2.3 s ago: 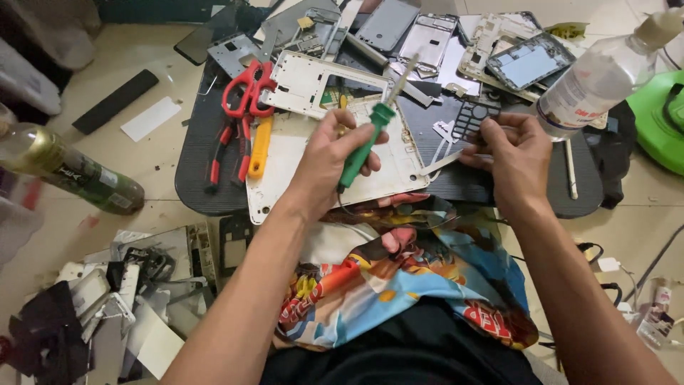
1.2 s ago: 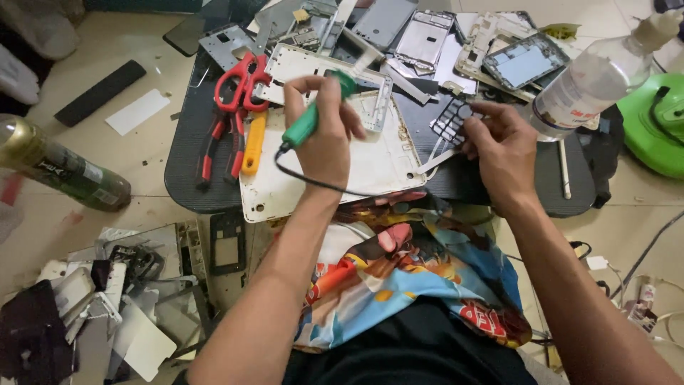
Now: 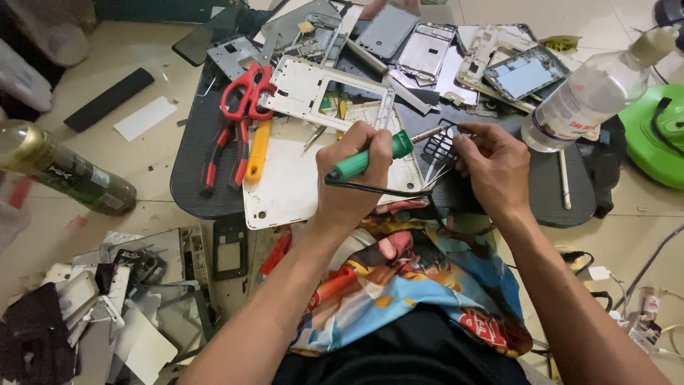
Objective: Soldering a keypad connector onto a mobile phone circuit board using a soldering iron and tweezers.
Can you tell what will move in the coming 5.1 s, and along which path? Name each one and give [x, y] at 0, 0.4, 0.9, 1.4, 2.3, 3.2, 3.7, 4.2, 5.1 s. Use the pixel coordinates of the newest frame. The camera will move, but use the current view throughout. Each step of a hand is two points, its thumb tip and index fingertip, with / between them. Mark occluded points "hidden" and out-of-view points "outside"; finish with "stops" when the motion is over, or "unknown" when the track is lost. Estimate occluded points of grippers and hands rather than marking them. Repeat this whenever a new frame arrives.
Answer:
green soldering iron: [392, 150] [394, 151] [398, 152] [397, 156] [402, 159] [404, 160] stops
left hand: [383, 127]/[383, 155] [388, 129]/[382, 156] [394, 133]/[387, 158] [395, 138]/[384, 164] [406, 149]/[391, 169] [406, 146]/[393, 168] [407, 147]/[392, 170] stops

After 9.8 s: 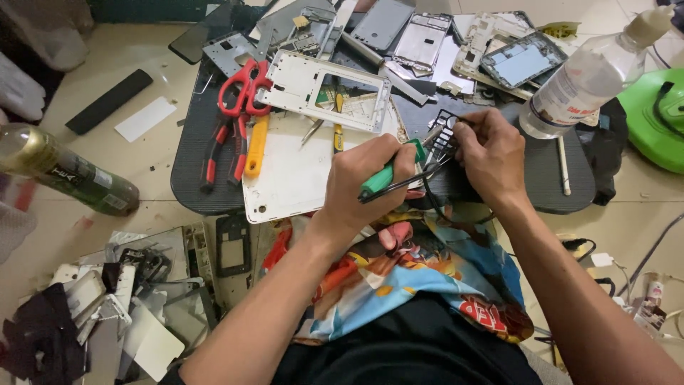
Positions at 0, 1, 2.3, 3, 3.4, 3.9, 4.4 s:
green soldering iron: [407, 157] [409, 157] [400, 149] [362, 126] [387, 135] [390, 138] [391, 140]
black phone keypad frame: [442, 133] [446, 137] [447, 130] [454, 121] [464, 112] [451, 118] [450, 119]
left hand: [417, 143]/[400, 167] [425, 147]/[403, 167] [415, 139]/[401, 157] [349, 100]/[360, 124] [381, 112]/[385, 142] [385, 116]/[385, 145] [387, 122]/[382, 148]
right hand: [460, 128]/[461, 122] [466, 126]/[461, 119] [469, 119]/[475, 110] [470, 124]/[467, 108] [461, 129]/[494, 92] [459, 126]/[473, 113] [458, 127]/[470, 113]

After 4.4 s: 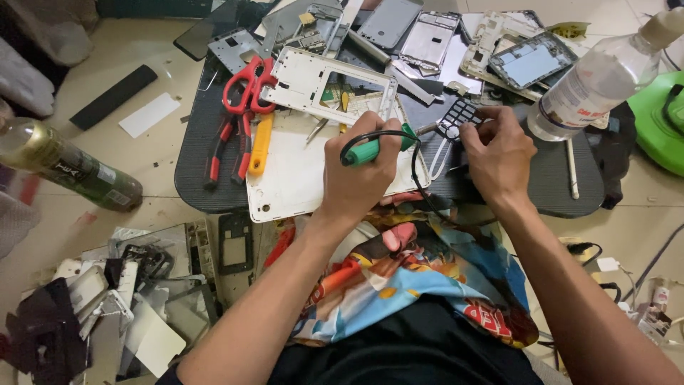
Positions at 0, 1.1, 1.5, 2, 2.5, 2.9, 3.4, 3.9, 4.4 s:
green soldering iron: [398, 140] [400, 144] [405, 147] [404, 147] [380, 126] [379, 128] [405, 125] [434, 127] [382, 116]
black phone keypad frame: [456, 119] [456, 120] [455, 120] [456, 119] [457, 126] [454, 128] [489, 115] [497, 110] [473, 120]
left hand: [394, 122]/[388, 147] [398, 122]/[392, 148] [403, 137]/[399, 148] [403, 141]/[398, 146] [373, 102]/[376, 135] [369, 104]/[375, 129] [429, 147]/[422, 134] [418, 135]/[450, 132] [370, 109]/[389, 101]
right hand: [465, 127]/[477, 114] [462, 128]/[473, 108] [464, 126]/[474, 108] [463, 128]/[474, 110] [466, 128]/[467, 110] [469, 125]/[466, 108] [513, 115]/[507, 93] [524, 113]/[524, 96] [483, 121]/[496, 104]

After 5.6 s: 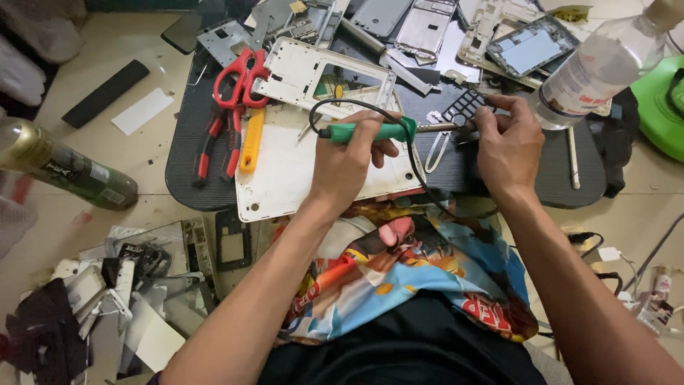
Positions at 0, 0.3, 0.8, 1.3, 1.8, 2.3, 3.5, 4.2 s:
green soldering iron: [393, 130] [389, 121] [385, 123] stops
left hand: [379, 118]/[401, 112] [375, 115]/[396, 107] [368, 117]/[389, 110] [370, 118]/[389, 110] [364, 117]/[385, 109] [368, 116]/[387, 109] [365, 117]/[387, 112] [377, 118]/[388, 120]
right hand: [487, 111]/[488, 99] [486, 113]/[490, 100] [485, 114]/[488, 104] [481, 115]/[487, 102] [477, 111]/[486, 104] [467, 120]/[485, 102] [461, 124]/[475, 115] [455, 124]/[461, 122]

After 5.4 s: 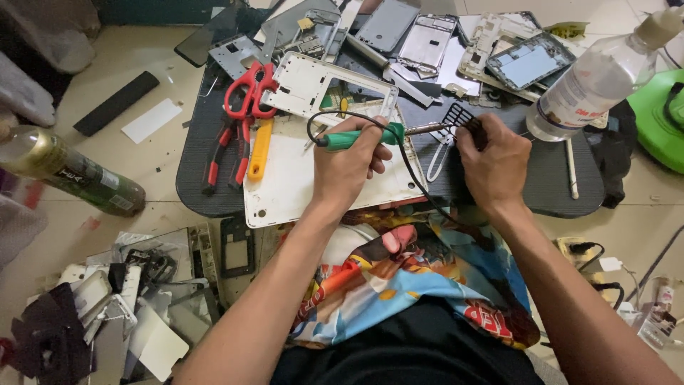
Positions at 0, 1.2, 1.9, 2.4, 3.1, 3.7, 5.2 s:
green soldering iron: [385, 135] [391, 136] [395, 137] [398, 139] [391, 139] [399, 146] [402, 148]
left hand: [379, 125]/[387, 136] [385, 131]/[395, 133] [390, 131]/[402, 131] [396, 130]/[406, 130] [387, 132]/[397, 136] [395, 137]/[404, 144] [403, 134]/[410, 146]

